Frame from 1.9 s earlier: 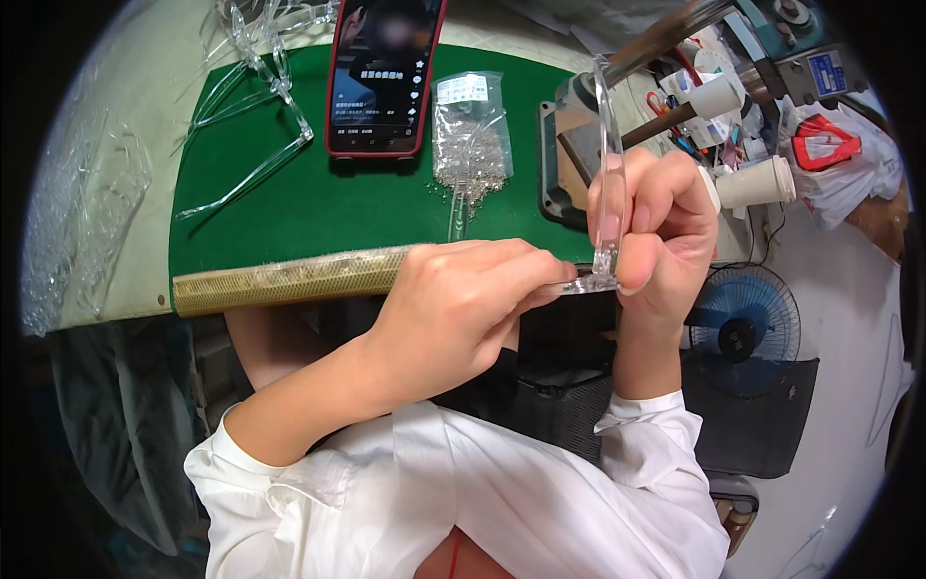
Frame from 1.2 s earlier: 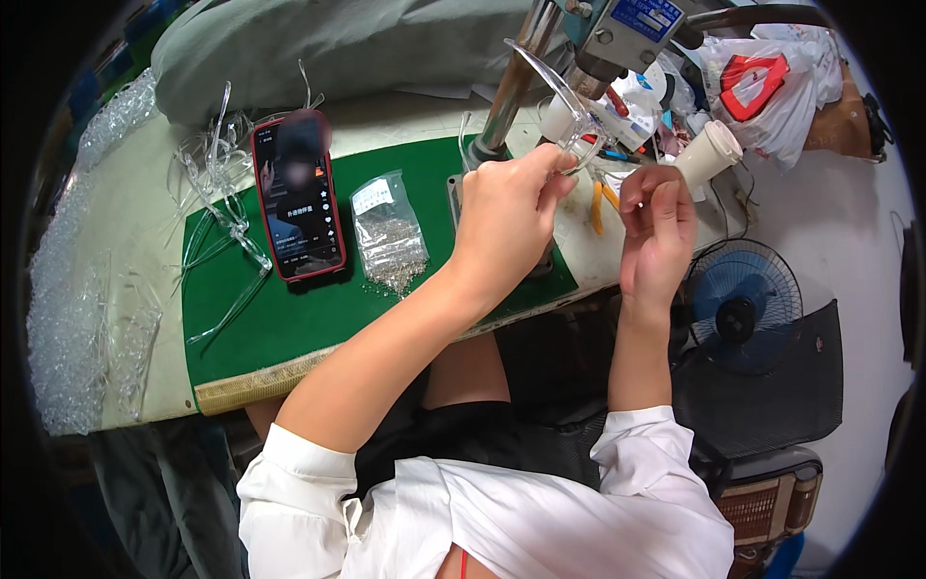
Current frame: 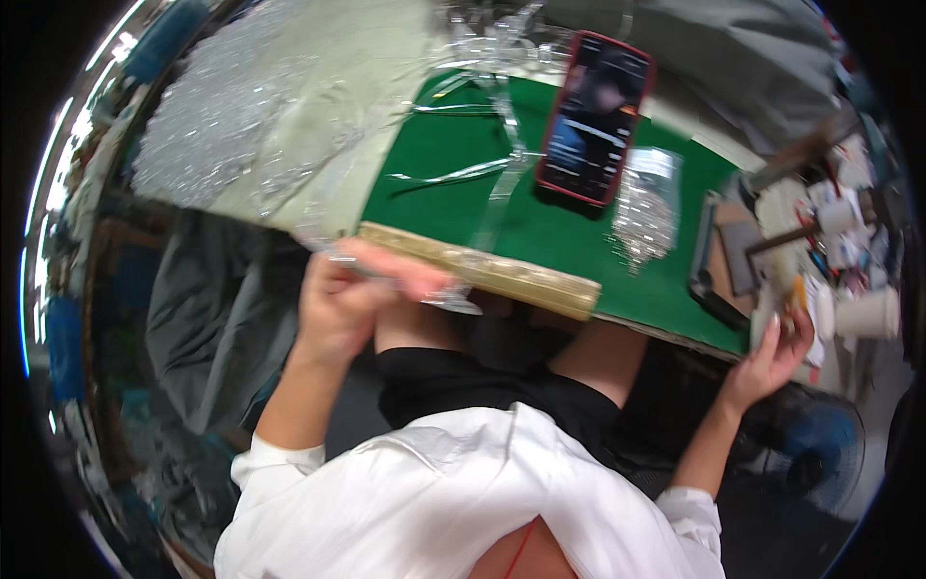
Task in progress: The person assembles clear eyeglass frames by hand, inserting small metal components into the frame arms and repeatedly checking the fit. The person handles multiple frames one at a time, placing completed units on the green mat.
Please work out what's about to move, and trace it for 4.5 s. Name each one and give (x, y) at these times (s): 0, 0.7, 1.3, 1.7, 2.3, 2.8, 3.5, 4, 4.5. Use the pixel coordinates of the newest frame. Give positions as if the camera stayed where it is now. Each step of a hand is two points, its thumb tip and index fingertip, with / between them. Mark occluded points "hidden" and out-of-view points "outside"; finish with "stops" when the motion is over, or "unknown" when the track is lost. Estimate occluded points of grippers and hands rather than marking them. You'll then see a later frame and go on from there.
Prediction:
clear eyeglass frame: (391, 275) (252, 254) (280, 191) (330, 165) hidden hidden hidden hidden hidden
clear eyeglass frame: (506, 145) (506, 145) (506, 145) (506, 145) (459, 126) (537, 266) (539, 267) (658, 354) (691, 366)
left hand: (394, 287)/(402, 279) (233, 248)/(250, 248) (288, 199)/(294, 138) (401, 80)/(378, 67) (428, 63)/(462, 41) (525, 276)/(533, 182) (519, 280)/(548, 248) (593, 329)/(636, 318) (618, 343)/(663, 343)
right hand: (782, 319)/(801, 305) (744, 314)/(748, 309) (730, 306)/(735, 306) (718, 308)/(723, 305) (649, 300)/(643, 272) (657, 293)/(656, 283) (643, 291)/(649, 283) (687, 294)/(693, 299) (711, 346)/(729, 323)

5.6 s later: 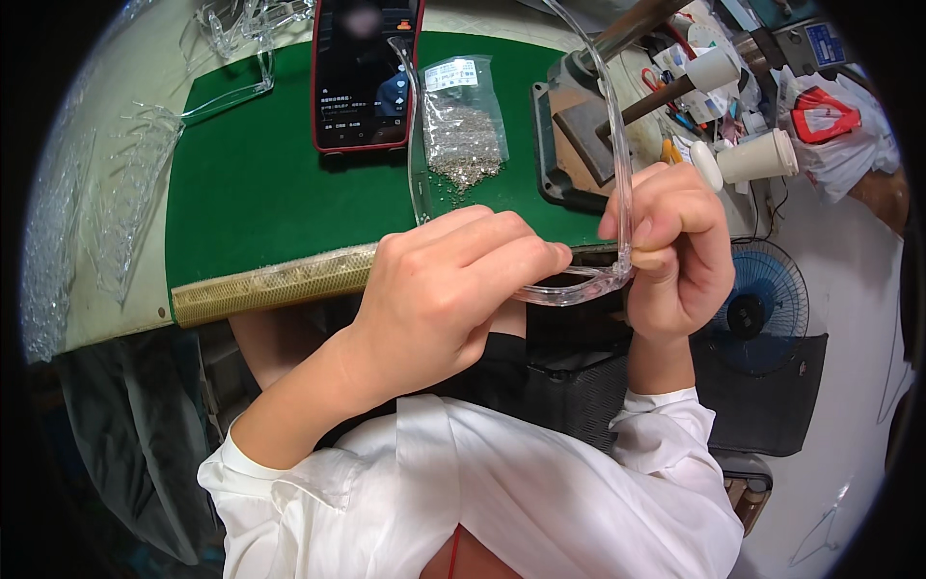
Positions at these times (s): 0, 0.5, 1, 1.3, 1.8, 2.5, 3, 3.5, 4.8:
clear eyeglass frame: (590, 282) (592, 287) (590, 295) (596, 297) (597, 294) (619, 246) (681, 100) (682, 85) (196, 362)
left hand: (498, 284)/(545, 258) (498, 294)/(551, 268) (497, 297)/(545, 271) (494, 304)/(551, 280) (516, 301)/(561, 285) (568, 258)/(589, 243) (671, 125)/(670, 118) (676, 111)/(675, 107) (121, 359)/(168, 367)
right hand: (634, 258)/(634, 228) (620, 270)/(634, 237) (624, 272)/(634, 241) (613, 277)/(635, 244) (624, 272)/(639, 245) (666, 221)/(685, 196) (765, 159)/(742, 152) unknown

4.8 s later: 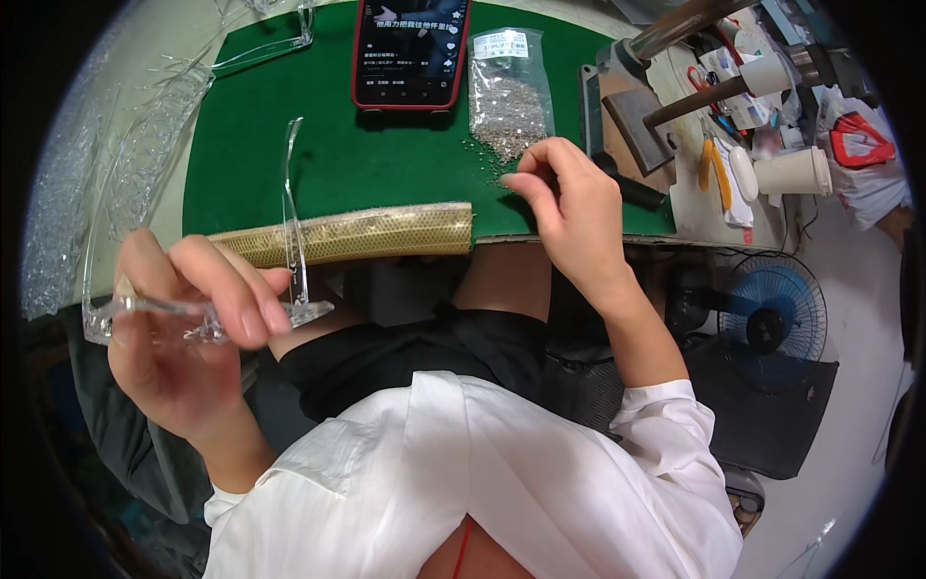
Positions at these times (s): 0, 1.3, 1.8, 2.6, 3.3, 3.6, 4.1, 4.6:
clear eyeglass frame: (203, 316) (608, 263) (620, 262) (623, 257) (520, 182) (577, 222) (623, 260) (623, 256)
left hand: (120, 308)/(172, 320) (525, 265)/(568, 248) (544, 262)/(567, 249) (541, 260)/(577, 241) (456, 204)/(503, 185) (510, 233)/(543, 213) (547, 268)/(583, 249) (553, 267)/(586, 244)
right hand: (516, 178)/(530, 174) (699, 223)/(674, 203) (643, 248)/(660, 207) (639, 233)/(680, 200) (516, 193)/(524, 188) (529, 184)/(536, 180) (649, 247)/(654, 209) (653, 238)/(667, 205)

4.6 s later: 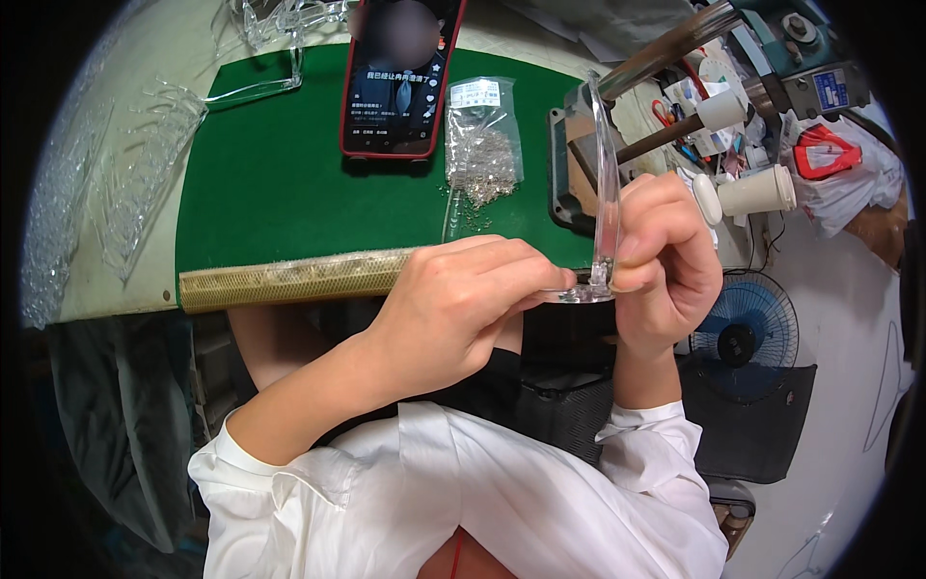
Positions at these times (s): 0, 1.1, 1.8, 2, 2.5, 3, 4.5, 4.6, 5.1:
clear eyeglass frame: (586, 289) (692, 125) (711, 150) (691, 175) (673, 177) (674, 177) (706, 134) (705, 131) (705, 138)
left hand: (525, 302)/(553, 280) (671, 151)/(678, 135) (673, 182)/(685, 169) (655, 204)/(668, 189) (636, 204)/(651, 193) (636, 204)/(650, 192) (685, 165)/(692, 152) (688, 161)/(696, 147) (692, 160)/(692, 145)
right hand: (610, 274)/(624, 243) (855, 191)/(860, 179) (714, 158)/(746, 125) (692, 182)/(725, 141) (674, 186)/(704, 136) (674, 183)/(703, 137) (714, 133)/(731, 137) (713, 129)/(730, 130) (885, 260)/(899, 231)

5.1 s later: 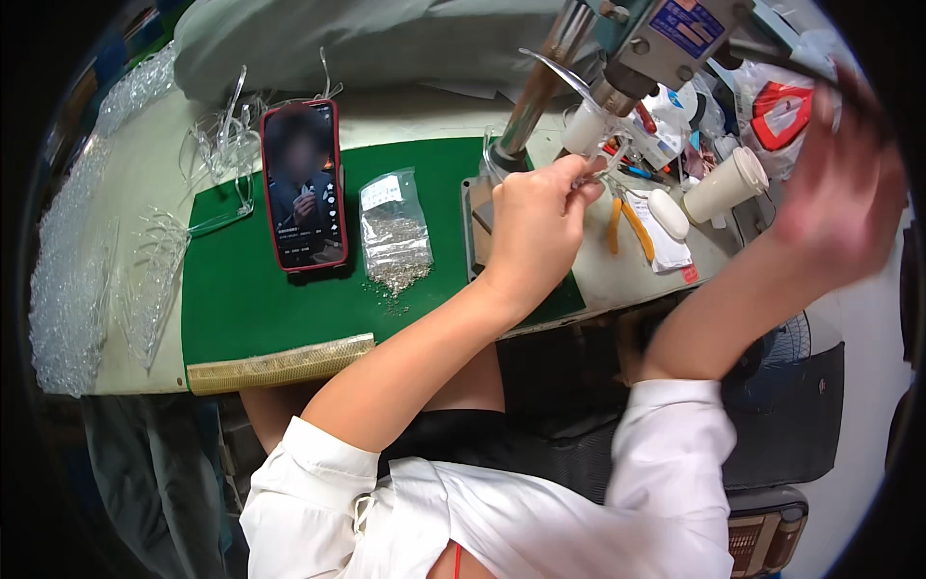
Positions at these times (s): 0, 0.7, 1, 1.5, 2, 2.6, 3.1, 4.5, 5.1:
clear eyeglass frame: (600, 156) (168, 417) (147, 358) (163, 378) (172, 343) (150, 347) hidden hidden hidden
nested stack of clear eyeglass frames: (153, 289) (153, 289) (153, 289) (153, 289) (153, 289) (160, 286) (165, 278) (98, 277) (98, 277)
clear eyeglass frame: hidden hidden hidden hidden hidden hidden hidden (188, 191) (170, 279)
tangled bunch of clear eyeglass frames: (224, 148) (224, 148) (224, 148) (224, 148) (224, 148) (224, 148) (224, 148) (248, 171) (206, 232)
left hand: (590, 187)/(590, 169) (173, 416)/(166, 401) (136, 370)/(137, 353) (153, 393)/(158, 376) (169, 360)/(198, 360) (145, 318)/(131, 280) (158, 334)/(153, 280) (184, 192)/(178, 177) (170, 295)/(164, 281)
right hand: (851, 202)/(859, 151) (603, 262)/(611, 242) (556, 254)/(559, 246) (530, 266)/(529, 261) (520, 271)/(518, 268) (514, 277)/(513, 273) (496, 276)/(495, 271) (480, 296)/(472, 288) (479, 293)/(473, 287)

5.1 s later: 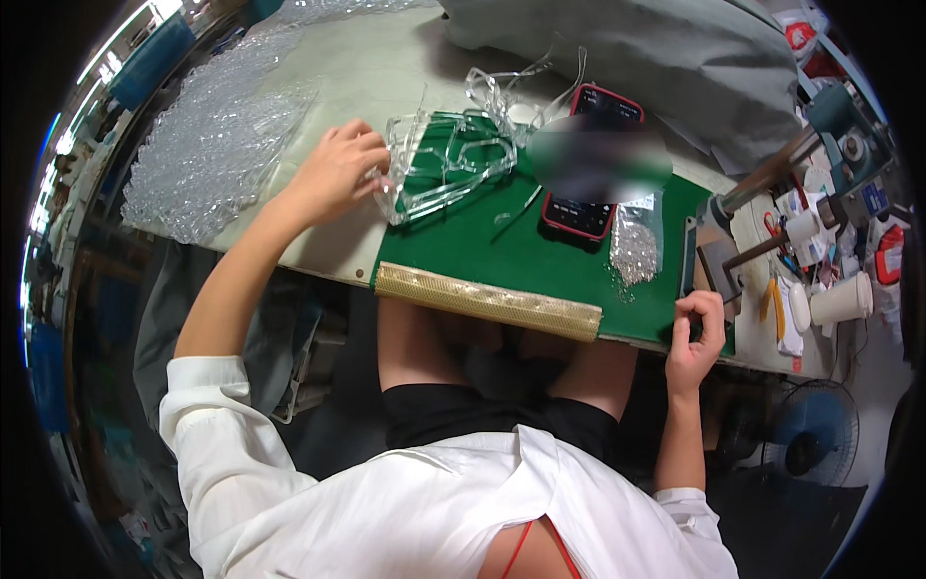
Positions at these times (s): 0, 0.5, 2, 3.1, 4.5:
clear eyeglass frame: (394, 171) (366, 141) (564, 323) (674, 353) (685, 356)
left hand: (385, 184)/(385, 169) (366, 105)/(390, 128) (554, 344)/(575, 325) (624, 345)/(658, 337) (623, 359)/(660, 344)
right hand: (682, 313)/(683, 307) (632, 332)/(645, 293) (650, 309)/(652, 304) (700, 298)/(700, 304) (723, 337)/(720, 325)

